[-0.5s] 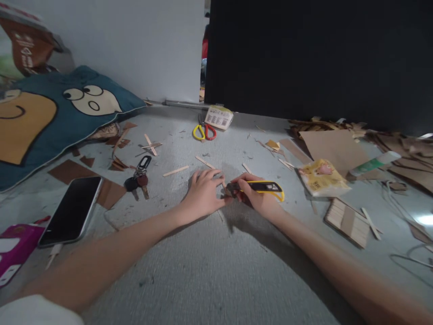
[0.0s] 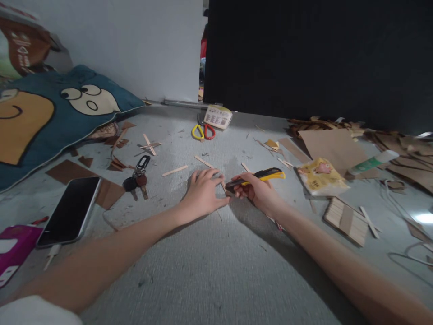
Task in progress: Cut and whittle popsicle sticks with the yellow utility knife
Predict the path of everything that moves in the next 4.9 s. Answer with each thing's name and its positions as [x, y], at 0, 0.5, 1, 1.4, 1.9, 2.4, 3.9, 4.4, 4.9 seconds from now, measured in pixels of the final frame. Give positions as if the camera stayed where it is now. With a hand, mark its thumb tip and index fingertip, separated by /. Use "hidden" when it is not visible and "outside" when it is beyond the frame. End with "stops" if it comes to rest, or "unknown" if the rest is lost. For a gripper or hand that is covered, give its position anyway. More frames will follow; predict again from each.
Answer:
yellow utility knife: [257, 178] [258, 184] [261, 192] [262, 192] [259, 194] [255, 191] hidden [254, 188] [253, 191]
left hand: [231, 199]/[227, 184] [230, 199]/[226, 183] [228, 203]/[228, 182] [225, 204]/[227, 183] [223, 204]/[228, 183] [225, 204]/[227, 185] [222, 204]/[227, 186] [222, 208]/[226, 187] [230, 206]/[225, 184]
right hand: [239, 175]/[234, 182] [237, 177]/[238, 181] [236, 183]/[240, 190] [236, 184]/[236, 191] [235, 187]/[233, 191] [231, 189]/[230, 194] unknown

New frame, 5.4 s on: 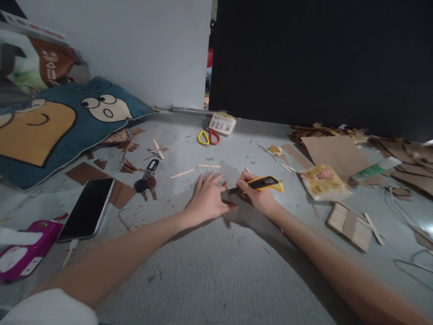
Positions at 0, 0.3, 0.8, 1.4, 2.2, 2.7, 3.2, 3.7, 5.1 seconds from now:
yellow utility knife: [258, 185] [256, 194] [267, 199] [266, 208] [260, 210] [255, 211] [266, 198] [264, 197] [256, 196]
short popsicle stick piece: [228, 194] [228, 194] [226, 191] [225, 188] [223, 179] [223, 179] [224, 179] [226, 187] [231, 185]
left hand: [235, 210]/[230, 189] [235, 209]/[229, 189] [234, 208]/[228, 185] [227, 202]/[227, 180] [232, 193]/[221, 170] [229, 194]/[223, 171] [227, 192]/[224, 166] [227, 188]/[232, 189] [232, 192]/[234, 177]
right hand: [235, 180]/[244, 192] [235, 187]/[242, 197] [247, 185]/[248, 193] [243, 194]/[239, 197] unknown

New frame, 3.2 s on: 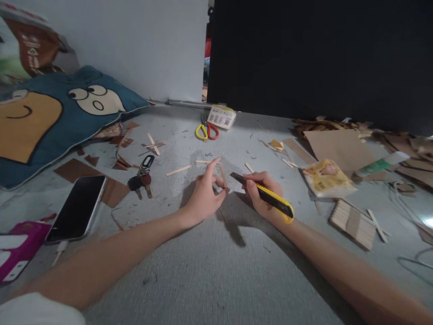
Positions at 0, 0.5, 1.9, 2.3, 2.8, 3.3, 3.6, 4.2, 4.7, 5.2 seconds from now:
yellow utility knife: [267, 196] [265, 195] [256, 193] [260, 193] [260, 193] [261, 193] [260, 195] [265, 191] [274, 195] [264, 197]
short popsicle stick piece: [223, 175] [225, 184] [230, 182] [232, 182] [232, 178] [233, 179] [232, 179] [228, 185] [228, 189] [226, 189]
left hand: [226, 189]/[223, 162] [226, 186]/[231, 186] [231, 189]/[233, 173] [230, 190]/[236, 172] [232, 190]/[235, 170] [230, 191]/[235, 173] [230, 191]/[236, 170] [224, 190]/[230, 181] [225, 195]/[231, 185] [227, 196]/[232, 181]
right hand: [245, 182]/[243, 181] [242, 180]/[239, 176] [228, 190]/[233, 189] [231, 183]/[234, 186] [229, 186]/[233, 187] [229, 187]/[233, 189] [230, 186]/[234, 189] [243, 176]/[240, 180] [253, 181]/[251, 186] [244, 184]/[238, 187]

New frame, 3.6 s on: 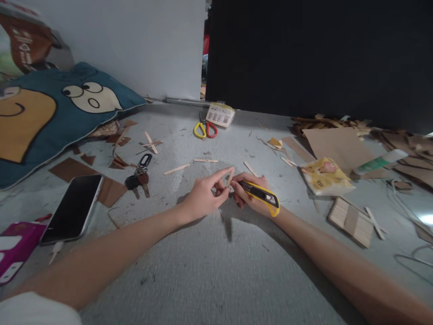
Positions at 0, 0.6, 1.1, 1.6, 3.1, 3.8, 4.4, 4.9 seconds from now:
yellow utility knife: [258, 193] [263, 190] [272, 194] [263, 195] [251, 193] [250, 195] [252, 178] [260, 176]
short popsicle stick piece: [231, 178] [227, 183] [226, 188] [225, 188] [219, 184] [219, 185] [219, 184] [222, 183]
left hand: [228, 190]/[235, 169] [223, 188]/[229, 179] [224, 194]/[230, 184] [225, 195]/[230, 180] [221, 190]/[222, 184] stops
right hand: [228, 185]/[232, 187] [241, 175]/[238, 178] [251, 180]/[249, 185] [242, 183]/[236, 186] [228, 183]/[227, 187] [226, 183]/[228, 189] [230, 173]/[231, 181] [234, 172]/[237, 174]

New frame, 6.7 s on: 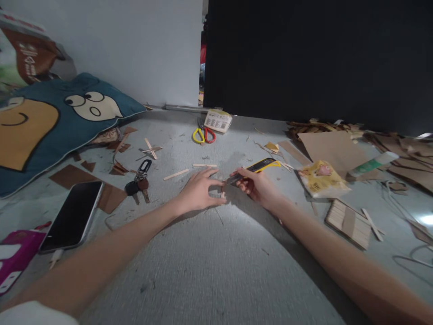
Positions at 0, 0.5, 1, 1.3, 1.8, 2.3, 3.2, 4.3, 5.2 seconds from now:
yellow utility knife: [253, 170] [256, 181] [256, 181] [261, 184] [251, 199] [250, 201] [245, 206] [241, 209] [245, 205]
left hand: [225, 204]/[225, 189] [223, 203]/[225, 180] [223, 202]/[226, 181] [226, 199]/[224, 183] [224, 196]/[219, 181] [224, 196]/[220, 181] [223, 197]/[220, 181] [221, 195]/[219, 181] [223, 198]/[222, 186]
right hand: [234, 170]/[231, 179] [230, 179]/[229, 188] [232, 180]/[228, 187] [234, 178]/[233, 180] [232, 190]/[228, 191] [233, 193]/[227, 191] [231, 198]/[225, 195] [228, 196]/[225, 199] [229, 196]/[225, 194]

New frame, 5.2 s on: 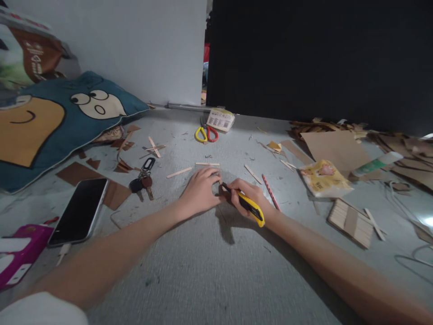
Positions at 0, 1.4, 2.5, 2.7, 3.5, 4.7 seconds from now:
yellow utility knife: [247, 203] [246, 204] [253, 177] [252, 174] [250, 171] [235, 186]
left hand: [225, 196]/[224, 184] [225, 193]/[225, 175] [226, 195]/[222, 178] [228, 195]/[220, 187] [231, 196]/[223, 192] [231, 193]/[233, 176]
right hand: [232, 194]/[227, 191] [233, 197]/[229, 195] [236, 173]/[235, 178] [236, 170]/[235, 175] [236, 171]/[233, 173] [233, 188]/[227, 186]

